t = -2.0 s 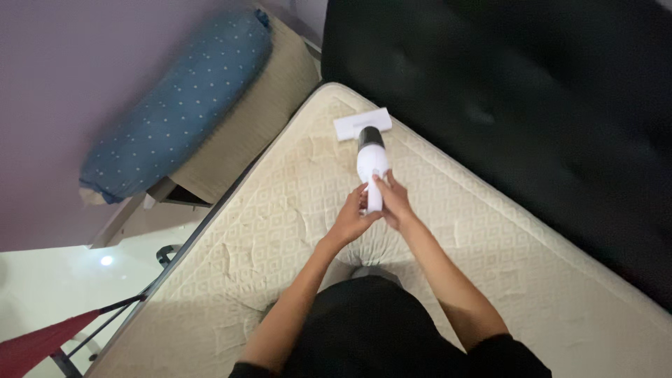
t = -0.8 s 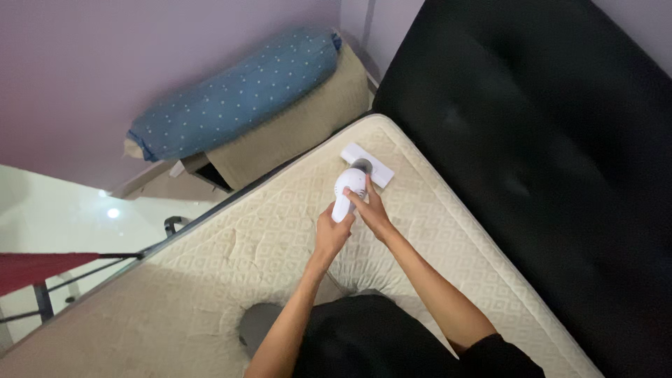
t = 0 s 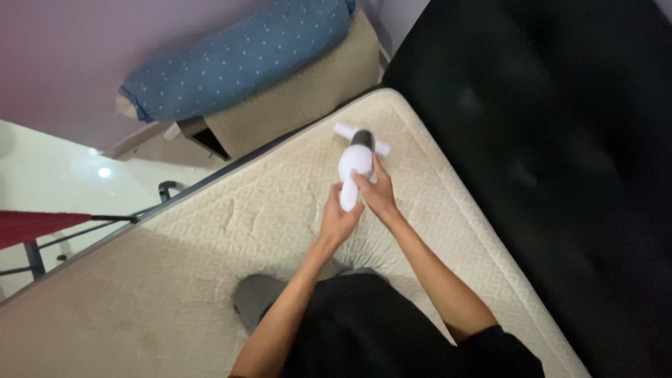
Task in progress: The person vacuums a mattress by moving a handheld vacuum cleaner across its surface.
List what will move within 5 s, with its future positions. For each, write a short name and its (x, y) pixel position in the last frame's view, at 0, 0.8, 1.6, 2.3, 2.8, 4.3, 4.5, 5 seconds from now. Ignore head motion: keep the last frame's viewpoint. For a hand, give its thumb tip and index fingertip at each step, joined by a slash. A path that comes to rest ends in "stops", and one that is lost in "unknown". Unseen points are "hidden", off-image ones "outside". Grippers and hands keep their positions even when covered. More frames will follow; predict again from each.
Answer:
white handheld vacuum cleaner: (358, 155) (355, 141) (357, 141) (354, 142) (351, 171) (382, 149) (378, 146) (370, 158)
left hand: (360, 203)/(349, 184) (355, 191)/(343, 175) (352, 177)/(347, 171) (343, 179)/(342, 174) (342, 225)/(338, 206) (369, 200)/(365, 185) (367, 198)/(364, 183) (358, 206)/(354, 192)
right hand: (353, 173)/(369, 152) (355, 168)/(365, 149) (356, 169)/(362, 159) (363, 166)/(370, 157) (344, 184)/(357, 172) (375, 162)/(391, 154) (371, 159)/(380, 153) (362, 165)/(385, 163)

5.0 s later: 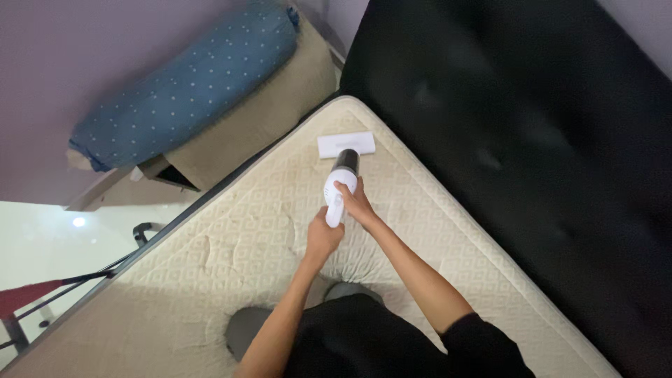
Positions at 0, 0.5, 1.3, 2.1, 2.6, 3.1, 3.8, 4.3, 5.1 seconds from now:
white handheld vacuum cleaner: (343, 173) (340, 162) (334, 144) (341, 174) (339, 179) (344, 174) (341, 172) (348, 151) (370, 161)
left hand: (338, 223)/(333, 209) (342, 201)/(334, 193) (334, 192)/(330, 186) (337, 219)/(336, 220) (341, 224)/(332, 214) (347, 218)/(341, 211) (337, 225)/(338, 225) (353, 189)/(354, 193) (349, 235)/(349, 211)
right hand: (337, 182)/(360, 175) (335, 177)/(352, 161) (329, 164)/(347, 150) (332, 188)/(353, 177) (332, 190)/(351, 181) (341, 187)/(356, 177) (327, 195)/(347, 171) (359, 198)/(355, 194) (372, 191)/(368, 202)

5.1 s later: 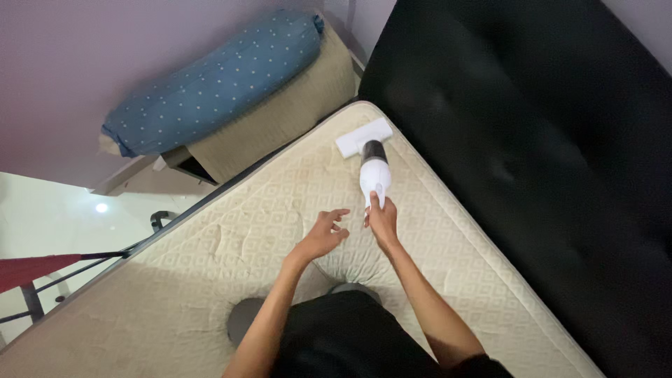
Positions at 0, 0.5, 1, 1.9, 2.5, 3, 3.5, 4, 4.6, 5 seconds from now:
white handheld vacuum cleaner: (374, 163) (371, 158) (354, 209) (333, 189) (313, 195) (287, 221) (298, 201) (283, 219) (296, 275) (319, 282)
left hand: (346, 234)/(348, 211) (344, 225)/(348, 212) (356, 236)/(358, 220) (323, 228)/(326, 212) (304, 223)/(309, 205) (300, 237)/(306, 220) (303, 238)/(306, 215) (289, 255)/(295, 231) (301, 313)/(304, 281) (329, 314)/(326, 282)
right hand: (373, 192)/(368, 203) (373, 186)/(379, 191) (361, 246)/(366, 252) (336, 215)/(336, 234) (306, 226)/(314, 235) (285, 259)/(289, 278) (298, 238)/(296, 250) (279, 271)/(286, 282) (284, 326)/(299, 327) (312, 343)/(328, 328)

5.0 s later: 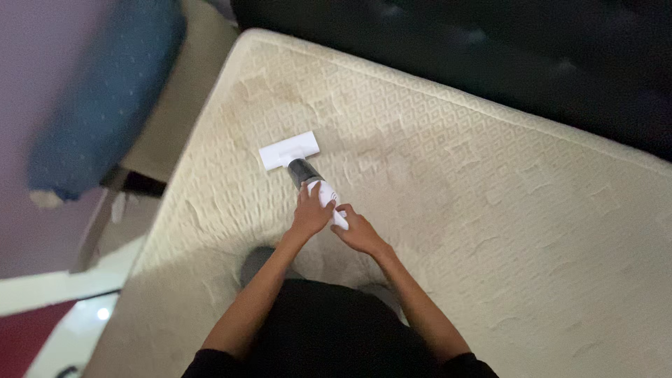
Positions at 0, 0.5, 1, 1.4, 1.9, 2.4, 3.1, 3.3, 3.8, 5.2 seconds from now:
white handheld vacuum cleaner: (310, 181) (337, 188) (321, 175) (311, 229) (257, 231) (262, 250) (227, 219) (244, 234) (241, 206) (243, 192)
left hand: (334, 202)/(317, 181) (366, 213)/(345, 193) (356, 201)/(338, 189) (354, 228)/(331, 218) (292, 239)/(272, 226) (299, 274)/(285, 250) (263, 228)/(255, 209) (277, 242)/(271, 222) (264, 212)/(241, 205) (275, 220)/(260, 201)
right hand: (332, 226)/(339, 209) (368, 218)/(365, 213) (356, 200)/(356, 200) (359, 249)/(356, 243) (298, 257)/(300, 246) (296, 287)/(297, 288) (255, 242)/(264, 258) (272, 255)/(277, 265) (260, 232)/(270, 238) (265, 218)/(272, 199)

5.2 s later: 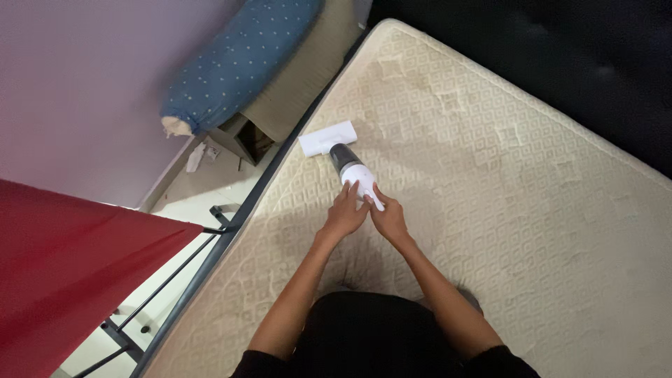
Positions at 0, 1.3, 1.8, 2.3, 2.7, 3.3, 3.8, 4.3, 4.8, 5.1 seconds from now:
white handheld vacuum cleaner: (349, 166) (364, 219) (356, 217) (389, 279) (396, 281) (505, 349) (525, 340) (545, 312) (560, 353) (559, 350)
left hand: (371, 201)/(355, 180) (379, 247)/(352, 225) (371, 244)/(347, 223) (397, 320)/(374, 278) (398, 315)/(378, 276) outside/(484, 337) (500, 373)/(485, 342) (523, 353)/(513, 347) (530, 371)/(505, 366) (533, 367)/(509, 363)
right hand: (365, 196)/(373, 181) (375, 269)/(388, 255) (367, 261)/(381, 243) (388, 341)/(407, 326) (392, 341)/(410, 324) outside outside (535, 348)/(546, 338) outside/(566, 375) outside/(568, 370)

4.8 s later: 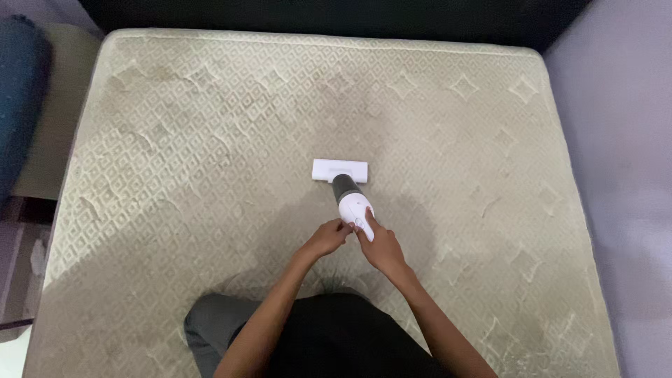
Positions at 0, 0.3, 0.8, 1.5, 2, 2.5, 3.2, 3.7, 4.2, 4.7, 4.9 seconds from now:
white handheld vacuum cleaner: (350, 197) (349, 196) (340, 177) (352, 208) (371, 216) (366, 204) (344, 207) (331, 170) (332, 209) (323, 188) (330, 200)
left hand: (353, 224)/(347, 234) (352, 220)/(348, 230) (346, 223)/(347, 229) (348, 244)/(341, 240) (369, 238)/(361, 221) (369, 236)/(366, 211) (353, 240)/(341, 216) (347, 207)/(336, 192) (342, 230)/(343, 217) (338, 218)/(334, 208) (342, 223)/(341, 214)
right hand: (357, 228)/(368, 208) (353, 227)/(367, 204) (346, 208)/(358, 189) (345, 248)/(365, 228) (377, 257)/(393, 240) (372, 239)/(387, 227) (355, 242)/(369, 227) (339, 195)/(353, 184) (343, 246)/(357, 226) (335, 227)/(346, 205) (344, 237)/(356, 218)

